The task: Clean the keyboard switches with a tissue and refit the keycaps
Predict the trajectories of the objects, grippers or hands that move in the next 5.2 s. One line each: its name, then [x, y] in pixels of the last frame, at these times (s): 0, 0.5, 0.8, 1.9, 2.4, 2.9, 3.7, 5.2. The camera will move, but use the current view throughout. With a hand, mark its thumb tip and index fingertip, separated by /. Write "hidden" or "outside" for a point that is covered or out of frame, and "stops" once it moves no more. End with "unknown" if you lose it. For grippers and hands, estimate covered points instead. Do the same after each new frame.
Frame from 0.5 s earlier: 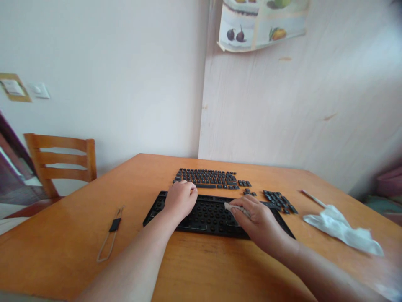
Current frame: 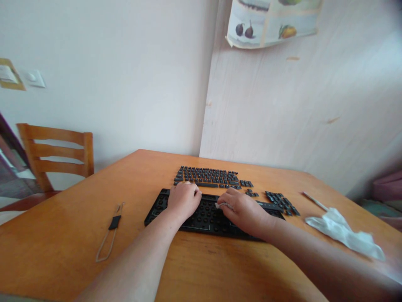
crumpled dirty gray tissue: [221, 206] [215, 205] [219, 207] [227, 218] [217, 225] [233, 226] [221, 203] [227, 206]
left hand: [199, 191]/[199, 196] [208, 196]/[199, 195] stops
right hand: [224, 205]/[219, 207] [219, 205]/[216, 208] [221, 207]/[219, 211] [230, 220]/[224, 224] [221, 225]/[219, 231] [239, 227]/[233, 231] [223, 204]/[220, 206] [229, 206]/[226, 209]

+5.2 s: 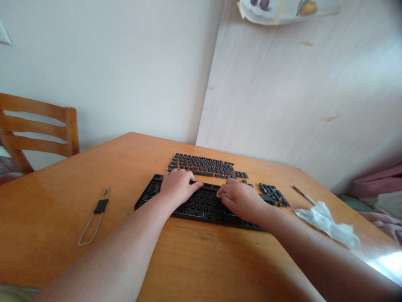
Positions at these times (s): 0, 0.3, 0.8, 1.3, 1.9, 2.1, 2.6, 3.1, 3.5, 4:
crumpled dirty gray tissue: [222, 195] [225, 198] [227, 212] [232, 193] [231, 199] [232, 204] [235, 206] [230, 208] [239, 210] [252, 213]
right hand: [224, 195]/[219, 197] [227, 200]/[224, 204] [230, 212]/[226, 215] [232, 193]/[229, 196] [234, 200]/[229, 203] [235, 204]/[231, 208] [240, 208]/[231, 209] [236, 210]/[228, 213] [244, 212]/[236, 213] [253, 215]/[248, 216]

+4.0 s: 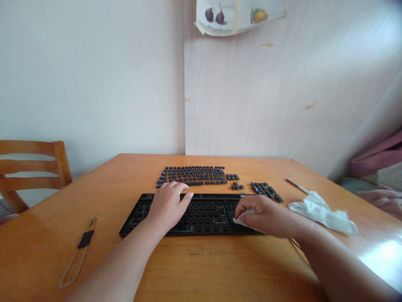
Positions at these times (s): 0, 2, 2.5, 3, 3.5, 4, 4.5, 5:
crumpled dirty gray tissue: [242, 218] [245, 230] [246, 230] [246, 230] [240, 205] [227, 198] [229, 196] [227, 201]
left hand: [192, 194]/[189, 191] [208, 223]/[214, 223] [210, 223]/[214, 223] [222, 228]/[223, 216] [223, 236]/[225, 217] stops
right hand: [243, 220]/[239, 222] [249, 232]/[231, 223] unknown

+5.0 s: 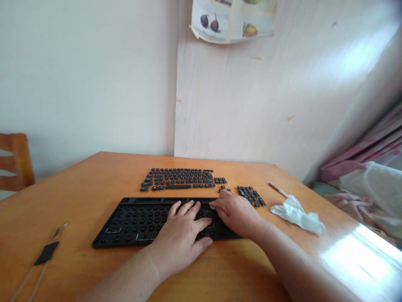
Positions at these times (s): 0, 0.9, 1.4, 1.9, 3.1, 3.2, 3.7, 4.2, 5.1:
crumpled dirty gray tissue: [214, 206] [233, 201] [237, 199] [243, 197] [253, 207] [254, 209] [263, 224] [258, 231] [231, 245]
right hand: [218, 207]/[214, 210] [237, 204]/[232, 204] [241, 201]/[238, 203] [247, 199]/[243, 201] [260, 215]/[256, 214] [262, 217]/[258, 217] [267, 227]/[265, 228] [259, 232]/[256, 235] [233, 243]/[229, 248]

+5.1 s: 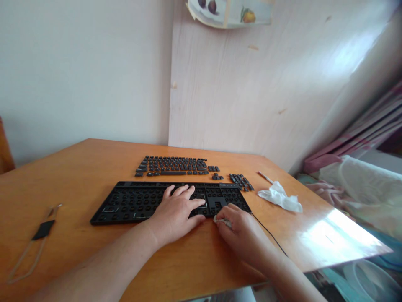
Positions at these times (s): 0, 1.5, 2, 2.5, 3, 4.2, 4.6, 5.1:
crumpled dirty gray tissue: [222, 221] [216, 198] [223, 198] [224, 198] [225, 201] [231, 183] [222, 182] [221, 184]
right hand: [223, 220]/[220, 224] [217, 199]/[216, 201] [224, 197]/[223, 200] [226, 198]/[224, 201] [227, 201]/[225, 204] [232, 184]/[231, 187] [224, 183]/[223, 185] [221, 185]/[221, 188]

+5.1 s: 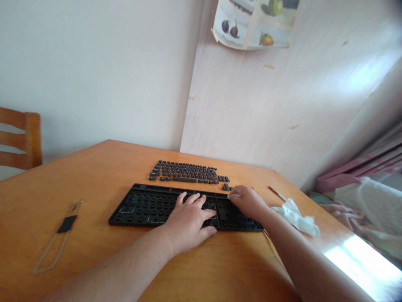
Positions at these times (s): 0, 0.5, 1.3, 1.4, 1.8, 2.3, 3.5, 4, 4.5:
crumpled dirty gray tissue: [232, 195] [223, 196] [219, 197] [222, 198] [270, 197] [307, 210] [320, 221] stops
clean white tissue: [296, 217] [296, 217] [296, 217] [296, 217] [296, 217] [296, 217] [272, 204] [238, 203] [238, 204]
left hand: [216, 232]/[217, 216] [217, 231]/[217, 215] [217, 232]/[217, 217] [216, 232]/[216, 215] [208, 214]/[207, 197] [202, 207]/[200, 194] [208, 203]/[206, 193] [193, 174]/[192, 169] [150, 162]/[153, 170]
right hand: [232, 196]/[232, 199] [222, 196]/[221, 198] [218, 197]/[217, 200] [219, 198]/[219, 202] [269, 195]/[265, 198] [310, 202]/[306, 208] [280, 201]/[270, 194] [236, 212]/[235, 200] [239, 208]/[237, 199]

